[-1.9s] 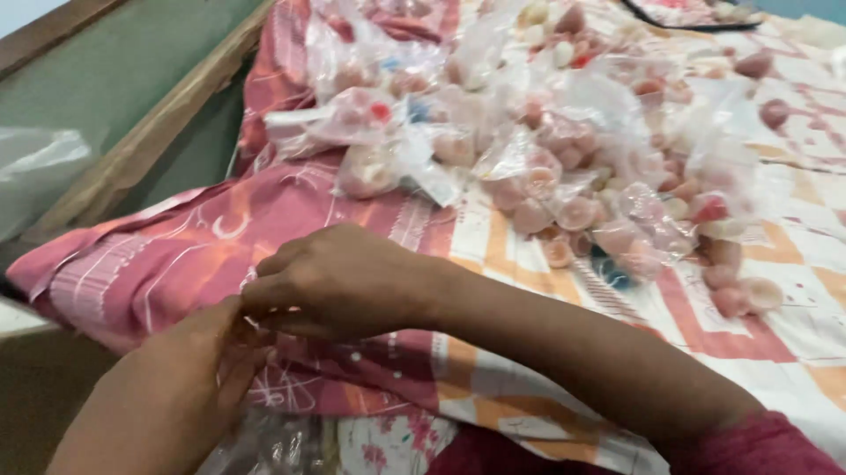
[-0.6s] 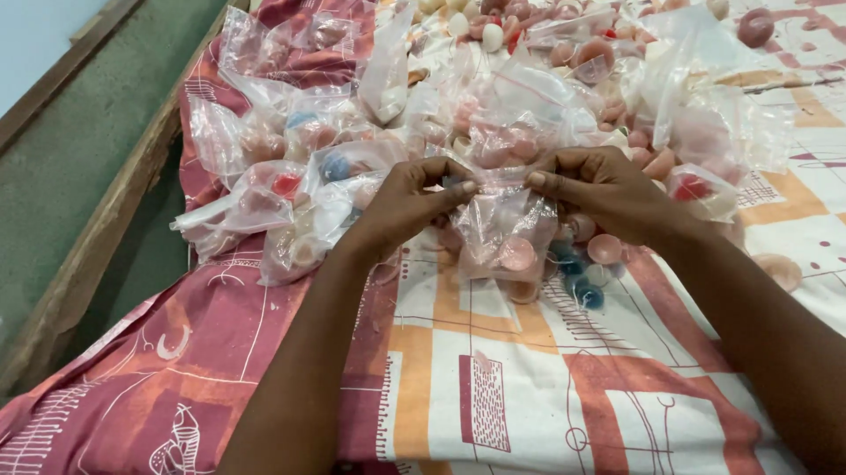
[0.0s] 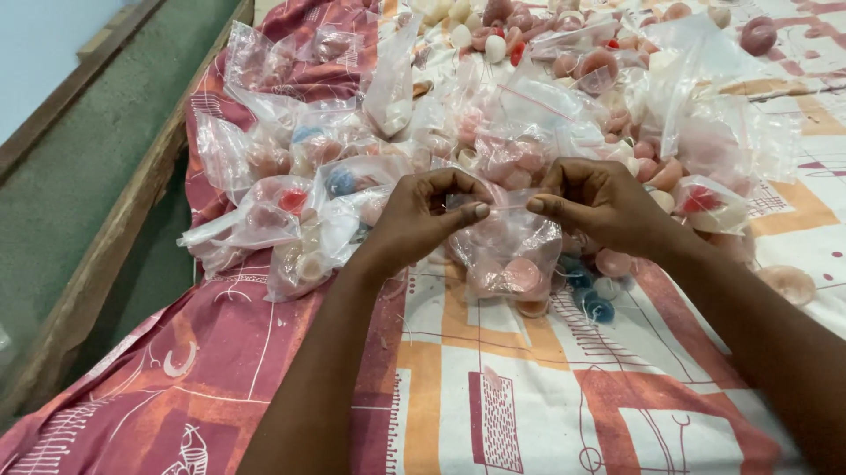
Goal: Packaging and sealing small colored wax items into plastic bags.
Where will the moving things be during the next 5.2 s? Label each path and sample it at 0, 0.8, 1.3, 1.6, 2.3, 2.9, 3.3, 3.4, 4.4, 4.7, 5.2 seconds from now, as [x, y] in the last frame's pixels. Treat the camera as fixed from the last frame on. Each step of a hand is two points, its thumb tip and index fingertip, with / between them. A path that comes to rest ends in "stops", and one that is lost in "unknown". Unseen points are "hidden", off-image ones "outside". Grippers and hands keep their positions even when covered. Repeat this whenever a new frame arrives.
small clear bag of pink wax pieces: [510, 248] [516, 248] [530, 245] [529, 260] outside hidden hidden hidden hidden hidden hidden
frosted zip bag of round pink wax pieces: [570, 160] [570, 160] [570, 160] [570, 160] [570, 160] [570, 160] [570, 160] [570, 160] [563, 238] [543, 243] [544, 241]
left hand: [486, 213]/[485, 202] [506, 208]/[508, 203] [502, 206]/[510, 193] [507, 218]/[505, 197] outside outside/[272, 445] [492, 293]/[491, 279] [538, 223]/[528, 212] [554, 211]/[562, 205] [524, 180]/[518, 175] [513, 176]/[501, 182]
right hand: [537, 210]/[550, 214] [545, 189]/[542, 187] [558, 202]/[546, 175] [552, 199]/[540, 210] outside [326, 383]/[301, 401] [604, 152]/[607, 145] [599, 163]/[618, 138] [605, 145]/[594, 132] [582, 197]/[574, 182] [591, 177]/[583, 182]

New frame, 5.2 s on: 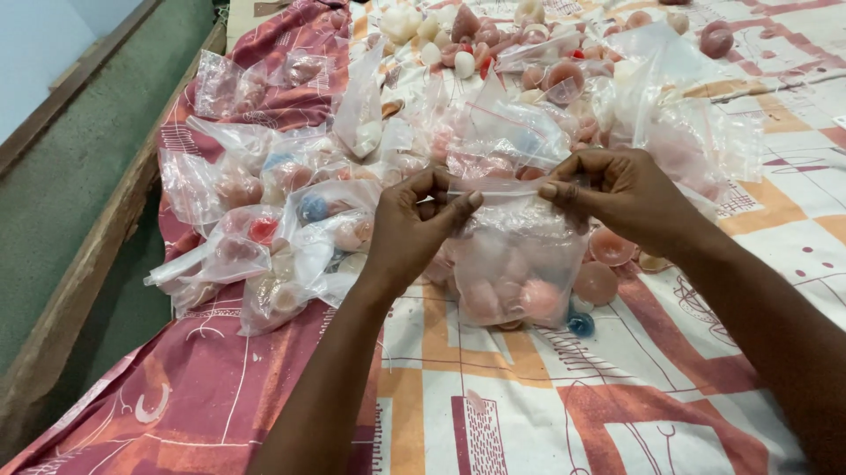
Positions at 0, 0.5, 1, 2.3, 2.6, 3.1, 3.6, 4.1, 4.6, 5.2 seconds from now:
left hand: [474, 197]/[464, 203] [451, 195]/[447, 193] [448, 199]/[442, 200] [480, 213]/[466, 216] [482, 211]/[472, 212] [486, 213]/[480, 203] [491, 219]/[484, 202] [488, 213]/[481, 203] [482, 204]/[472, 205] [475, 200]/[468, 201]
right hand: [551, 192]/[546, 197] [583, 194]/[582, 190] [578, 191]/[580, 190] [550, 202]/[555, 199] [537, 211]/[537, 203] [528, 212]/[536, 204] [508, 224]/[514, 214] [520, 212]/[518, 205] [536, 192]/[523, 192] [530, 199]/[519, 205]

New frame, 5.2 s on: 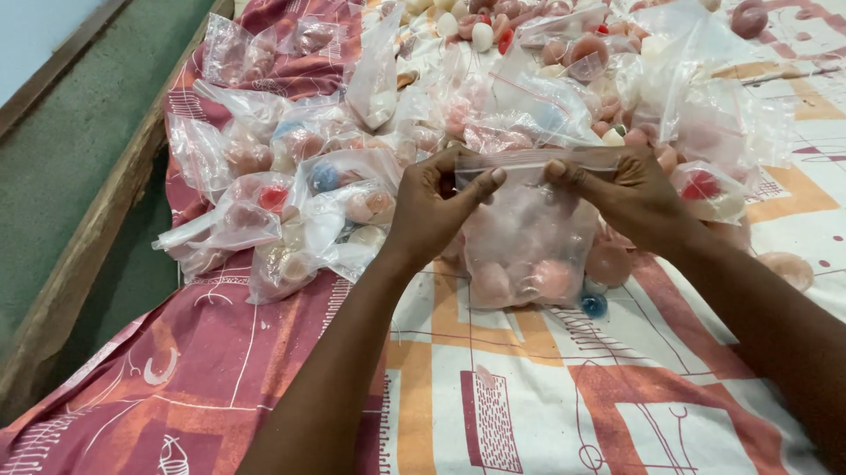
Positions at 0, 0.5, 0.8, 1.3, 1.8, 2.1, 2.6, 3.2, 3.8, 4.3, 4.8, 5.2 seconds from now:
frosted zip bag of round pink wax pieces: [527, 235] [529, 235] [530, 248] [532, 257] [526, 261] [524, 264] [509, 274] outside hidden hidden hidden hidden
small red-striped zip bag of pink wax cups: hidden hidden hidden hidden hidden hidden hidden hidden [464, 201] [464, 201] [495, 186] [511, 187]
left hand: [500, 177]/[492, 178] [474, 169]/[475, 151] [479, 198]/[478, 188] [504, 212]/[494, 183] [514, 230]/[512, 196] [511, 237]/[504, 216] [512, 266]/[500, 240] outside outside [421, 246]/[405, 219] [487, 142]/[481, 145] [486, 152]/[479, 128]
right hand: [557, 179]/[543, 185] [565, 194]/[555, 188] [569, 192]/[546, 175] [565, 202]/[544, 175] [555, 219]/[537, 199] [554, 218]/[534, 209] [539, 238]/[526, 212] [380, 423]/[355, 394] outside [511, 222]/[509, 187] [533, 171]/[549, 121] [559, 149]/[547, 138]

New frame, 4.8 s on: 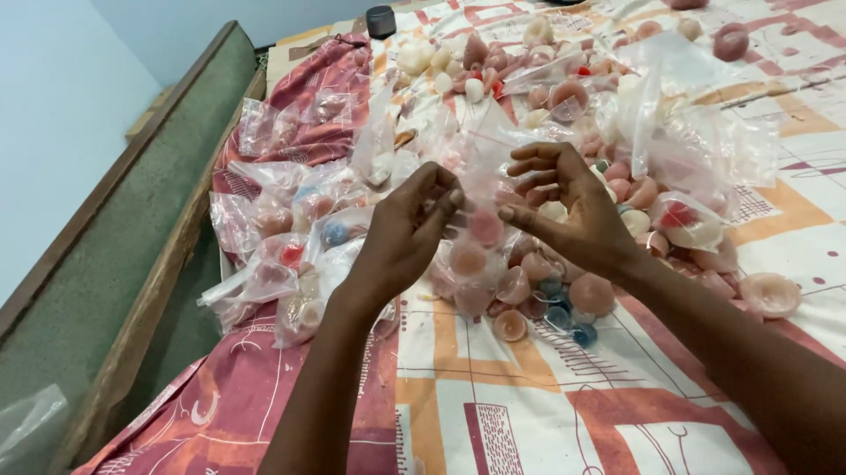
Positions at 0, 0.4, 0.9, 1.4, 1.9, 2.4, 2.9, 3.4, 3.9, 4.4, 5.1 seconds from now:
small red-striped zip bag of pink wax cups: [476, 231] [496, 227] [490, 228] [488, 227] [490, 229] [490, 233] [490, 234] [490, 243] [493, 249] [491, 251] [489, 228]
left hand: [459, 195]/[456, 197] [464, 201]/[456, 178] [443, 195]/[437, 174] [436, 194]/[433, 171] [439, 194]/[431, 173] [449, 201]/[435, 178] [459, 207]/[448, 182] [472, 215]/[462, 194] [479, 221]/[468, 196] [485, 223]/[466, 193] [450, 191]/[446, 179]
right hand: [506, 216]/[517, 170] [532, 192]/[522, 181] [530, 182]/[526, 185] [541, 182]/[537, 175] [540, 185]/[539, 178] [534, 193]/[535, 186] [528, 198]/[528, 185] [512, 208]/[512, 195] [507, 222]/[512, 204] [503, 225]/[502, 207] [527, 181]/[522, 168]

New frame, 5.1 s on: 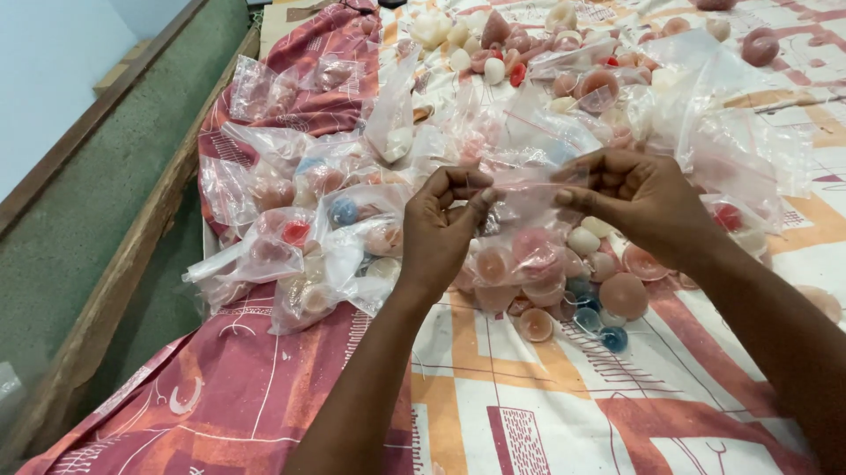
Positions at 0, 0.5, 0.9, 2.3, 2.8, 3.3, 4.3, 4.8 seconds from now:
small red-striped zip bag of pink wax cups: [520, 235] [519, 243] [393, 396] hidden hidden hidden hidden hidden
clear zip bag of dusky pink wax pieces: hidden hidden hidden [519, 265] [519, 265] [523, 262] [536, 257] [540, 256]
left hand: [490, 192]/[484, 179] [491, 194]/[488, 192] [361, 346]/[349, 315] [465, 330]/[459, 303] [488, 246]/[475, 203] [497, 243]/[465, 193] [495, 198]/[495, 208] [510, 206]/[503, 202]

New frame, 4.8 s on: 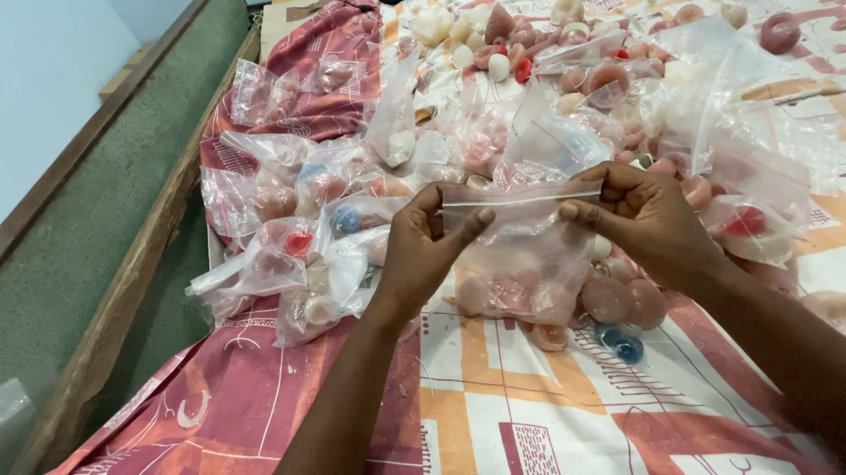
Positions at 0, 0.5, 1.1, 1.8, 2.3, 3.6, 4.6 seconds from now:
clear zip bag of dusky pink wax pieces: [520, 257] [519, 263] [520, 271] [511, 276] outside hidden hidden
large clear bag of cream wax pieces: [328, 294] [328, 294] [328, 294] [328, 294] [328, 294] [328, 294] [478, 287]
left hand: [483, 209]/[477, 204] [453, 212]/[465, 217] [490, 243]/[486, 226] [501, 258]/[498, 228] outside [320, 434]/[318, 382] [421, 207]/[430, 185]
right hand: [571, 211]/[561, 200] [585, 222]/[555, 214] [567, 238]/[559, 215] [536, 270]/[523, 239] unknown

